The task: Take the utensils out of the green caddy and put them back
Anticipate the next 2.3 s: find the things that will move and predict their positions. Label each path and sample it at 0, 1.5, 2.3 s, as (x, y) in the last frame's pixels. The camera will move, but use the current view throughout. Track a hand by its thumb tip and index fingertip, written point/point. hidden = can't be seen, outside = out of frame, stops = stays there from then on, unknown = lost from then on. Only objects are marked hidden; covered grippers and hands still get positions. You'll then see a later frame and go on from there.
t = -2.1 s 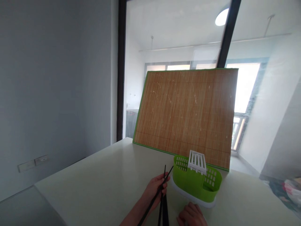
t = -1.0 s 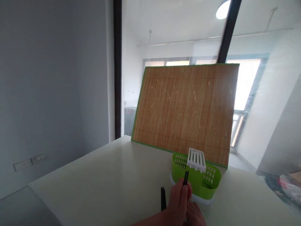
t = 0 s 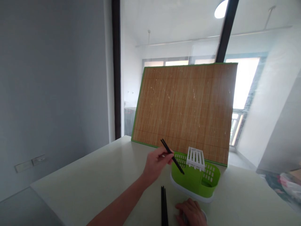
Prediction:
pair of black chopsticks: (173, 156) (181, 158) (182, 158)
left hand: (172, 155)/(173, 154) (182, 154)/(180, 154) (183, 158)/(183, 158)
right hand: (179, 215)/(176, 209) (178, 214)/(178, 215) (177, 214)/(178, 216)

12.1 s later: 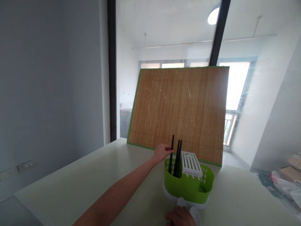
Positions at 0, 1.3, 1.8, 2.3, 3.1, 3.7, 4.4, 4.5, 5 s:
white soup spoon: (182, 203) (182, 203) (182, 203) (179, 200) (175, 196) (169, 147) (171, 159) stops
left hand: (174, 151)/(172, 151) (160, 176)/(162, 177) (178, 210)/(178, 203) (179, 212)/(176, 211) (171, 194)/(170, 199) (166, 145)/(165, 147) (168, 159)/(167, 154) (167, 157)/(165, 152) (184, 208)/(187, 201)

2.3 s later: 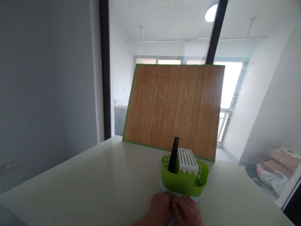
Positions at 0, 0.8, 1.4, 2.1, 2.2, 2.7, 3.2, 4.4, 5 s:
white soup spoon: (176, 194) (172, 191) (166, 145) (169, 156) stops
white soup spoon: hidden hidden hidden hidden hidden (183, 220) (183, 220) (183, 220) (179, 214)
left hand: (176, 205)/(172, 205) (168, 189)/(167, 194) (164, 142)/(163, 145) (166, 156)/(164, 151) (164, 154)/(163, 149) (181, 202)/(184, 195) (180, 207)/(180, 201) (178, 224)/(180, 222) (175, 209)/(173, 211)
right hand: (175, 204)/(173, 205) (175, 206)/(177, 211) (177, 202)/(178, 205) (179, 201)/(178, 205) (180, 201)/(179, 204) (185, 201)/(181, 198) (183, 200)/(180, 202) (182, 197)/(181, 202) (182, 200)/(181, 204)

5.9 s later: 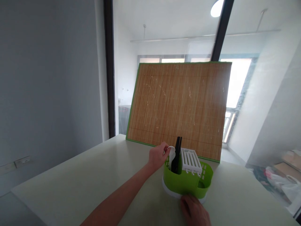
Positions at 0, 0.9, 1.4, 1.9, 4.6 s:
white soup spoon: hidden hidden hidden (186, 210) (170, 156)
left hand: (170, 149)/(167, 150) (176, 192)/(178, 185) unknown

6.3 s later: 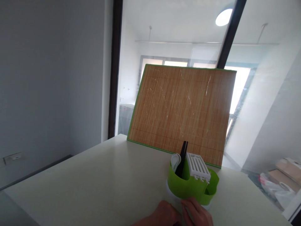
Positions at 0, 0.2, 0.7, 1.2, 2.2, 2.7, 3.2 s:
green utensil caddy: (193, 182) (193, 182) (192, 182) (199, 181) (243, 182) stops
right hand: (185, 208)/(181, 204) (184, 194)/(183, 182) (179, 182)/(179, 174) (192, 178)/(196, 183) (236, 175)/(239, 181) (207, 189)/(207, 191) (181, 211)/(181, 212)

